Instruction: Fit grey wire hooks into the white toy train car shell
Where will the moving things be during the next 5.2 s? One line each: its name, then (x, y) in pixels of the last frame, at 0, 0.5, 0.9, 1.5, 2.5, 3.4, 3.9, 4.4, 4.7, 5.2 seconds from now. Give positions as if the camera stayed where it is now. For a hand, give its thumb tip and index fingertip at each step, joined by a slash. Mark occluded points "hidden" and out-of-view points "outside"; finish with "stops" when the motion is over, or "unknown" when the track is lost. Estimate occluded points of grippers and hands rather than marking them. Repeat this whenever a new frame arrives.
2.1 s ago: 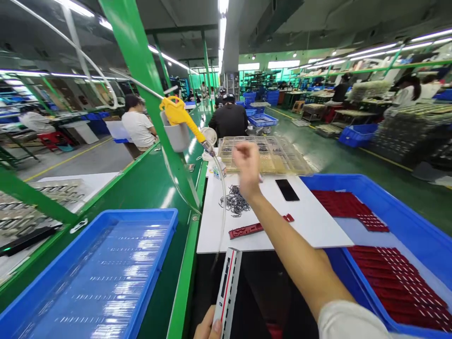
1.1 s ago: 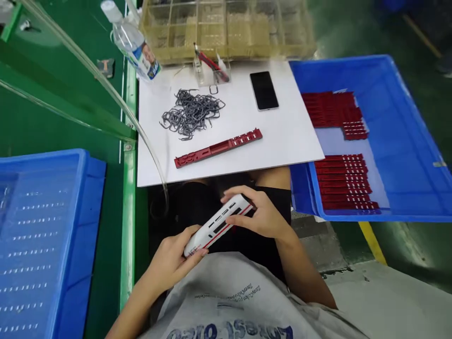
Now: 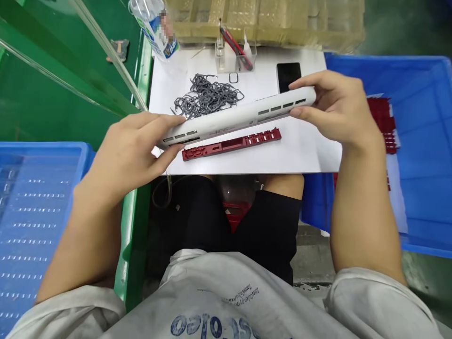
white toy train car shell: (237, 118) (233, 138) (236, 139) (233, 140) (230, 256) (221, 254) (172, 240) (184, 221) (184, 221) (187, 217)
grey wire hook: hidden hidden hidden hidden hidden hidden hidden (223, 111) (231, 102) hidden
left hand: (177, 142)/(178, 122) (193, 152)/(197, 139) (195, 155)/(199, 141) (196, 158)/(200, 143) (174, 259)/(179, 236) (178, 270)/(181, 241) (185, 261)/(183, 235) (199, 234)/(192, 220) (189, 225)/(194, 219) (202, 234)/(198, 227)
right hand: (290, 111)/(296, 109) (279, 130)/(276, 118) (280, 132)/(277, 120) (276, 136)/(273, 126) (294, 280)/(279, 249) (245, 263)/(248, 228) (185, 288)/(194, 261) (221, 113)/(222, 116) (227, 102)/(232, 105) (195, 210)/(178, 201)

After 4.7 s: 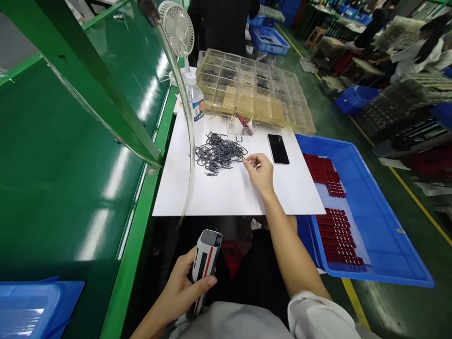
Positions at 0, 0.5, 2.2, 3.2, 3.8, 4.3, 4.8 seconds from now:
white toy train car shell: (204, 270) (219, 265) (178, 282) (182, 273) (200, 262) (222, 274) (239, 323)
grey wire hook: hidden hidden hidden (242, 167) (252, 186) hidden hidden
left hand: (214, 274)/(211, 267) (228, 283)/(219, 275) (196, 310)/(188, 271) (186, 289)/(195, 269) (207, 274)/(203, 258) (222, 295)/(218, 274) outside/(234, 304)
right hand: (243, 159)/(244, 161) (236, 256)/(226, 248) (236, 171)/(230, 168) (249, 165)/(239, 174) (252, 191)/(245, 188) (245, 275)/(233, 257) (275, 311)/(265, 296)

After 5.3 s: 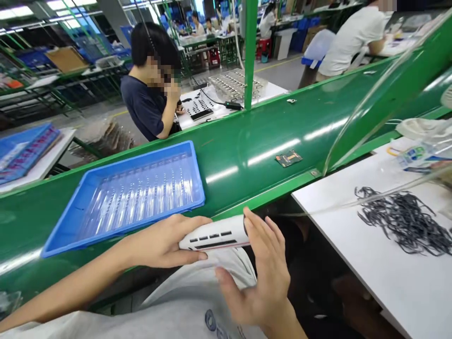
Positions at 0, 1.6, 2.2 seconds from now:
left hand: (207, 254)/(217, 233) (403, 277)/(366, 266) (446, 315)/(392, 281)
right hand: (222, 262)/(248, 220) (357, 288)/(349, 288) outside

